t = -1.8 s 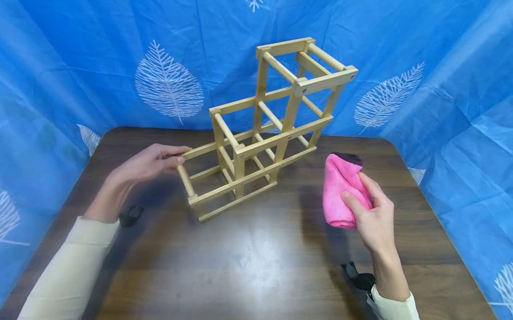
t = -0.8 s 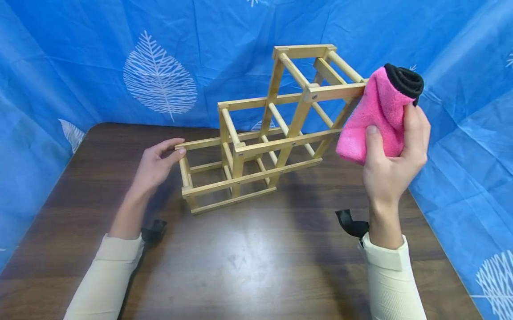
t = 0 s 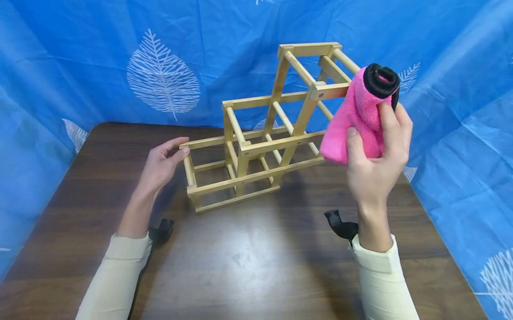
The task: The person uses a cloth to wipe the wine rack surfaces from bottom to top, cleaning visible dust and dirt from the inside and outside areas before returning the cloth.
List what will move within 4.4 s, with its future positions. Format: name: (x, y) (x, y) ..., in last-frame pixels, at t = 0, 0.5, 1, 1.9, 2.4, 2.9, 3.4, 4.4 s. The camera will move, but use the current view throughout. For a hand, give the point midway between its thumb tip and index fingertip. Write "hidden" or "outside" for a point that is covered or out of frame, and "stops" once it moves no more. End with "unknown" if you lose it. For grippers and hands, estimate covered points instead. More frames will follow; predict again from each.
pink cloth with black trim: (361, 116) (335, 123) (336, 125) (371, 118) (330, 125) (319, 130) (294, 138) (259, 160)
right hand: (369, 112) (340, 122) (344, 123) (376, 110) (336, 124) (322, 130) (299, 147) (270, 165)

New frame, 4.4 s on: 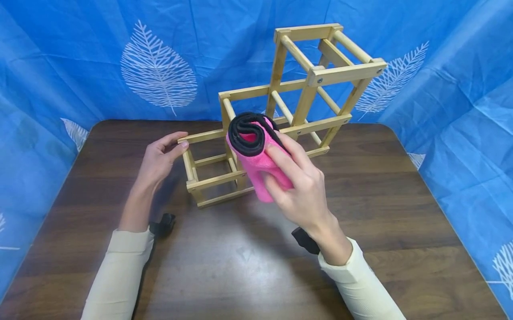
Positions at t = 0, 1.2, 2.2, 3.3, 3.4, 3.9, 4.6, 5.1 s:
pink cloth with black trim: (256, 154) (335, 149) (352, 154) (330, 171) (325, 172) (303, 180) (266, 193) (250, 199)
right hand: (267, 158) (346, 146) (362, 151) (337, 165) (331, 166) (306, 175) (268, 189) (250, 198)

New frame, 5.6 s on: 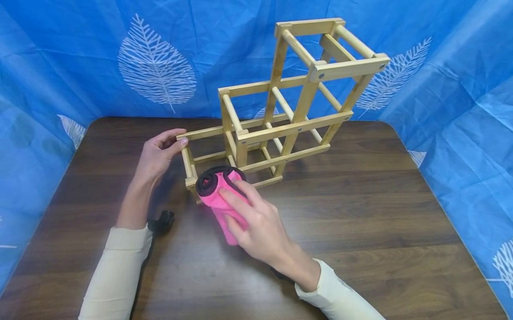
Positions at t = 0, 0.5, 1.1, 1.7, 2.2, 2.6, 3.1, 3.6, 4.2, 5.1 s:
pink cloth with black trim: (224, 202) (232, 194) (260, 191) (279, 186) (291, 184) (297, 182) (305, 180) (318, 177) (324, 175) (298, 193)
right hand: (225, 204) (237, 202) (265, 196) (285, 188) (296, 184) (302, 181) (311, 177) (326, 170) (332, 169) (304, 183)

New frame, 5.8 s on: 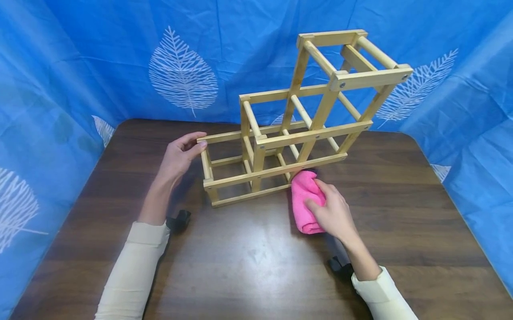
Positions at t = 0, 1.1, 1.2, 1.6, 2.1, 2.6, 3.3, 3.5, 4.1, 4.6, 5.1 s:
pink cloth with black trim: (307, 202) (308, 198) (308, 198) (308, 199) (305, 205) (293, 211) (266, 220) (258, 223) (245, 219) (250, 218) (267, 217)
right hand: (314, 190) (316, 186) (316, 186) (315, 187) (310, 194) (295, 198) (266, 206) (257, 210) (245, 211) (251, 209) (270, 208)

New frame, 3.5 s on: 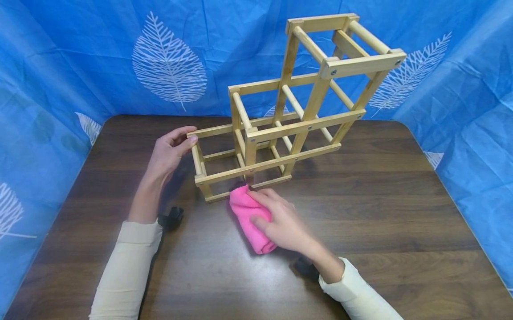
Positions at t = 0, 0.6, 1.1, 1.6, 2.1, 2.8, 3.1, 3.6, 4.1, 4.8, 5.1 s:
pink cloth with black trim: (252, 218) (238, 215) (243, 213) (261, 211) (278, 207) (293, 203) (296, 202) (302, 200) (313, 199) (345, 191) (351, 188)
left hand: (197, 132) (196, 132) (197, 132) (196, 132) (197, 132) (197, 133) (197, 133) (197, 133) (196, 126) (252, 155) (253, 158)
right hand: (250, 205) (239, 206) (245, 204) (263, 202) (280, 196) (295, 189) (299, 188) (306, 187) (317, 188) (352, 180) (360, 177)

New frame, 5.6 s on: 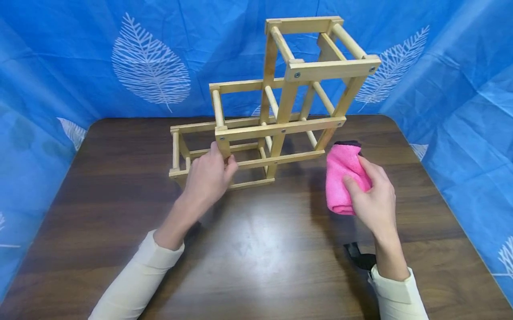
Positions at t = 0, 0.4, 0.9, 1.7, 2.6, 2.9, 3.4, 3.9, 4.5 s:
wooden wine rack: (267, 113) (259, 122) (244, 126) (229, 123) (227, 122) (228, 124) stops
pink cloth with black trim: (345, 178) (350, 173) (352, 172) (341, 170) (335, 130) (327, 131) (346, 130) (332, 133) (321, 139)
left hand: (228, 160) (212, 157) (191, 139) (180, 115) (181, 124) (197, 130) (205, 133) (205, 135) (197, 128)
right hand: (355, 166) (360, 162) (362, 162) (352, 167) (345, 132) (339, 131) (359, 133) (342, 132) (329, 139)

